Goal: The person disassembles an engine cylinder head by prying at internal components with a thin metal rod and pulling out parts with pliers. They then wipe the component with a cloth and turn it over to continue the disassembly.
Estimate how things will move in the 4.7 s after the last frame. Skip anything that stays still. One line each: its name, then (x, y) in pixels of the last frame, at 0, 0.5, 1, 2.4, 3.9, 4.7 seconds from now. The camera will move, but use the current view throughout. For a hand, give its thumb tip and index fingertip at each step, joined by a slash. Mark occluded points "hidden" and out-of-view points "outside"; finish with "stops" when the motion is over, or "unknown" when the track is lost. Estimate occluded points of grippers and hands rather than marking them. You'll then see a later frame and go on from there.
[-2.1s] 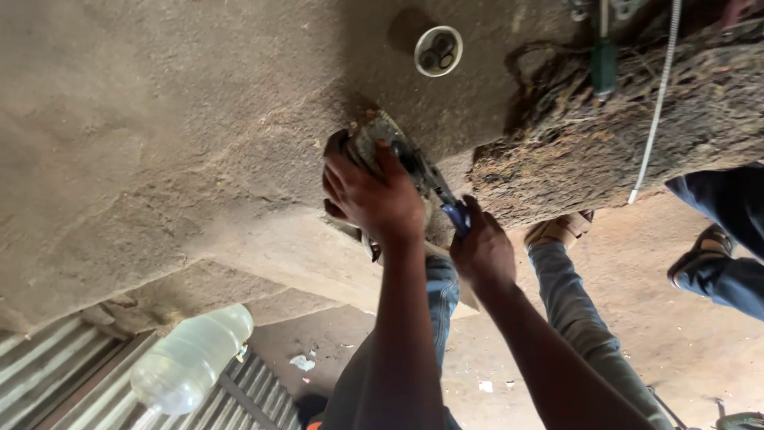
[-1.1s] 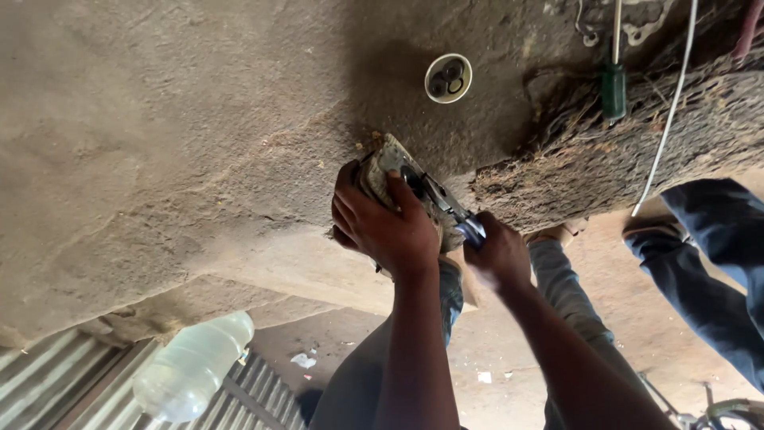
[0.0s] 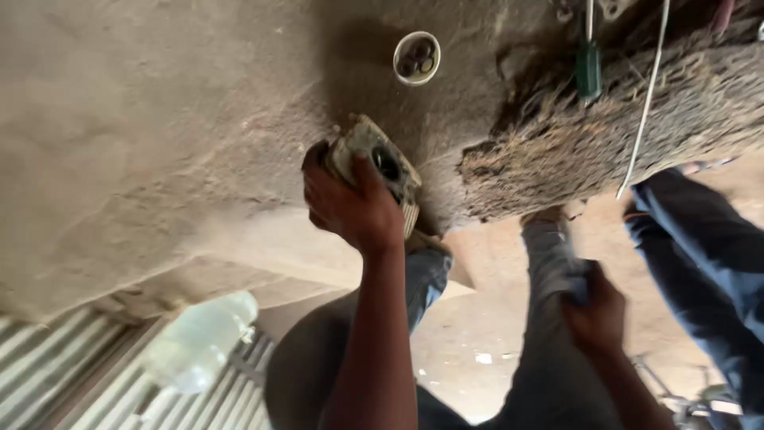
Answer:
metal engine cylinder head: (375, 170) (372, 208) (339, 197) (325, 197) (327, 198) (348, 207)
blue-handled pliers: (573, 269) (528, 187) (482, 81) (519, 86) (539, 45) (539, 45)
left hand: (354, 176)/(318, 176) (351, 181)/(309, 180) (334, 180)/(296, 177) (339, 181)/(292, 176) (337, 180)/(289, 175) (338, 185)/(300, 171)
right hand: (566, 297)/(573, 277) (516, 235)/(507, 217) (488, 140)/(500, 90) (506, 109)/(512, 85) (462, 109)/(464, 102) (470, 242)/(463, 235)

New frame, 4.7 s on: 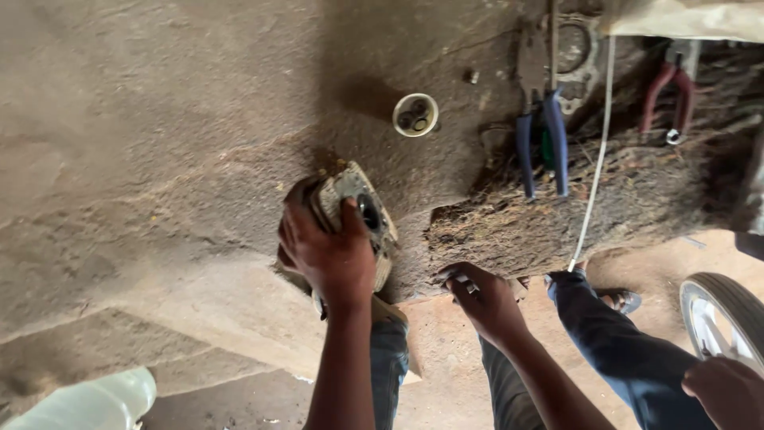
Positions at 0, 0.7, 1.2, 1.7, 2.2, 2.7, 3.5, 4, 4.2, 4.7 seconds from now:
metal engine cylinder head: (356, 221) (366, 218) (358, 231) (319, 254) (308, 255) (289, 251) (305, 245) (339, 244) (337, 242) (344, 241)
blue-handled pliers: (538, 110) (549, 101) (559, 86) (540, 83) (540, 82) (546, 83) (539, 85) (544, 93) (536, 105) (536, 105)
left hand: (350, 198)/(312, 179) (367, 196)/(324, 177) (342, 211)/(302, 194) (293, 235)/(269, 215) (276, 230)/(255, 204) (241, 231)/(237, 199) (266, 215)/(253, 194) (321, 213)/(296, 189) (325, 210)/(299, 187) (335, 203)/(304, 183)
right hand: (455, 277)/(448, 270) (508, 169)/(561, 103) (523, 151)/(564, 97) (513, 146)/(547, 99) (515, 150)/(544, 104) (520, 152)/(549, 105) (511, 146)/(547, 96) (522, 159)/(552, 105) (529, 231)/(548, 203) (374, 317)/(388, 270)

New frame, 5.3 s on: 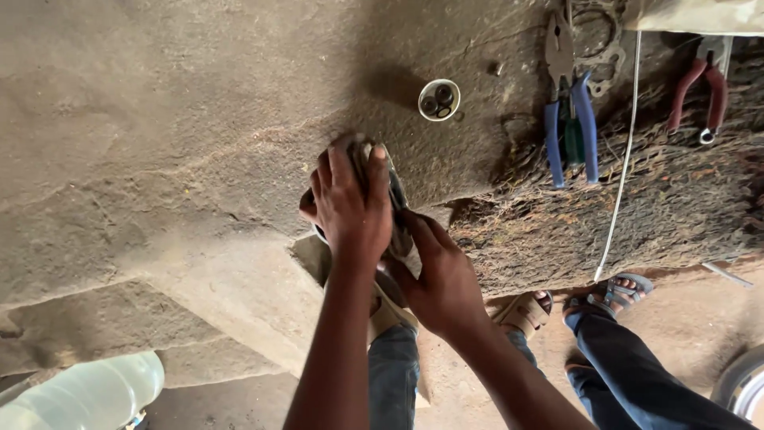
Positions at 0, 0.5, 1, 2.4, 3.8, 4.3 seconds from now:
metal engine cylinder head: (382, 197) (372, 212) (349, 180) (346, 165) stops
left hand: (376, 154)/(347, 144) (351, 215)/(328, 178) (336, 189)/(306, 150) (368, 159)/(329, 141) (374, 167)/(326, 133) (370, 166)/(329, 133)
right hand: (388, 261)/(404, 209) (413, 231)/(419, 194) (408, 217)/(406, 193) (527, 183)/(573, 108) (528, 171)/(574, 96) (530, 171)/(577, 97)

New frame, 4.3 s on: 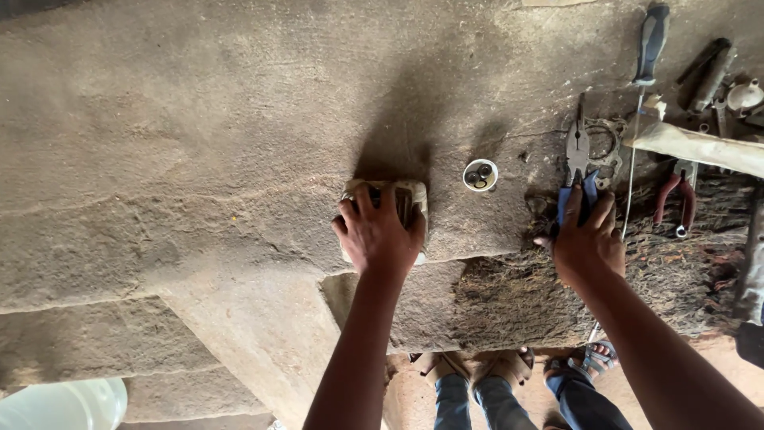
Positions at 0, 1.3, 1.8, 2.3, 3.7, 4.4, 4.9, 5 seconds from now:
metal engine cylinder head: (388, 215) (385, 231) (385, 231) (385, 231) (385, 231) (401, 233) (394, 229) (395, 223)
long thin metal rod with dark handle: (633, 167) (633, 167) (633, 167) (633, 167) (633, 167) (630, 196) (683, 221) (691, 213)
left hand: (418, 217)/(386, 185) (504, 330)/(484, 311) (520, 278)/(521, 277) (548, 280)/(556, 284) (412, 348)/(402, 320) (401, 208)/(387, 197) (393, 208)/(382, 192) (394, 206)/(381, 191)
right hand: (541, 236)/(583, 183) (549, 292)/(544, 279) (547, 272)/(546, 271) (561, 284)/(558, 284) outside (585, 326)/(577, 329) (622, 388)/(601, 388) (620, 383)/(599, 382)

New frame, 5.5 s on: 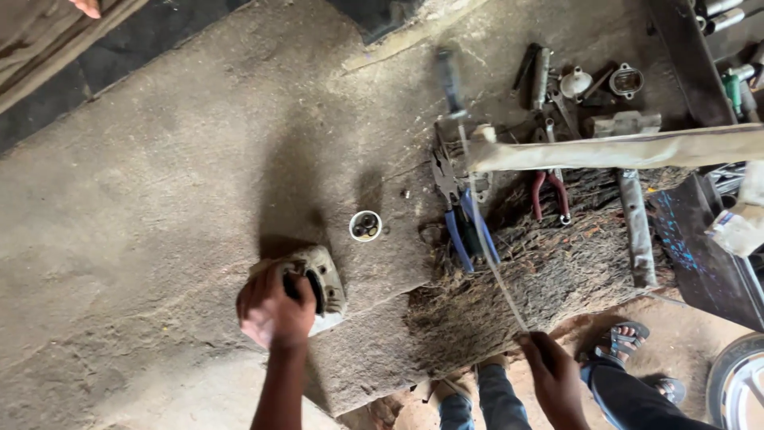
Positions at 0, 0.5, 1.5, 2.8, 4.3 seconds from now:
long thin metal rod with dark handle: (473, 197) (471, 208) (411, 232) hidden outside
long off-white cloth strip: (627, 150) (627, 150) (594, 339) (552, 388) (576, 400)
left hand: (289, 271)/(283, 264) (481, 265)/(484, 259) (592, 391)/(545, 336) (548, 370)/(546, 372) (568, 376)/(573, 381)
right hand: (526, 340)/(524, 333) (527, 368)/(519, 350) (675, 364)/(641, 326) unknown

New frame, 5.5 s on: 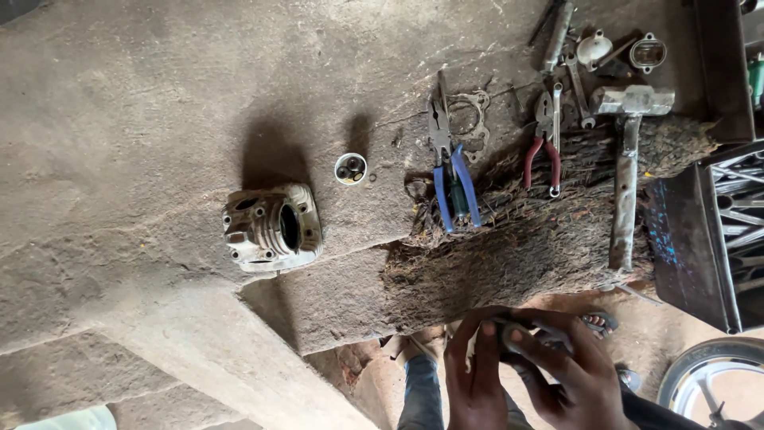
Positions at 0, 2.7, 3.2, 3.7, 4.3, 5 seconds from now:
metal engine cylinder head: (272, 227) (272, 227) (272, 227) (272, 227) (292, 203) (294, 201)
long off-white cloth strip: (506, 338) outside (427, 19) (427, 19) (427, 19) hidden
right hand: (507, 358)/(511, 328) (450, 19)/(452, 27) (505, 109)/(509, 90) unknown

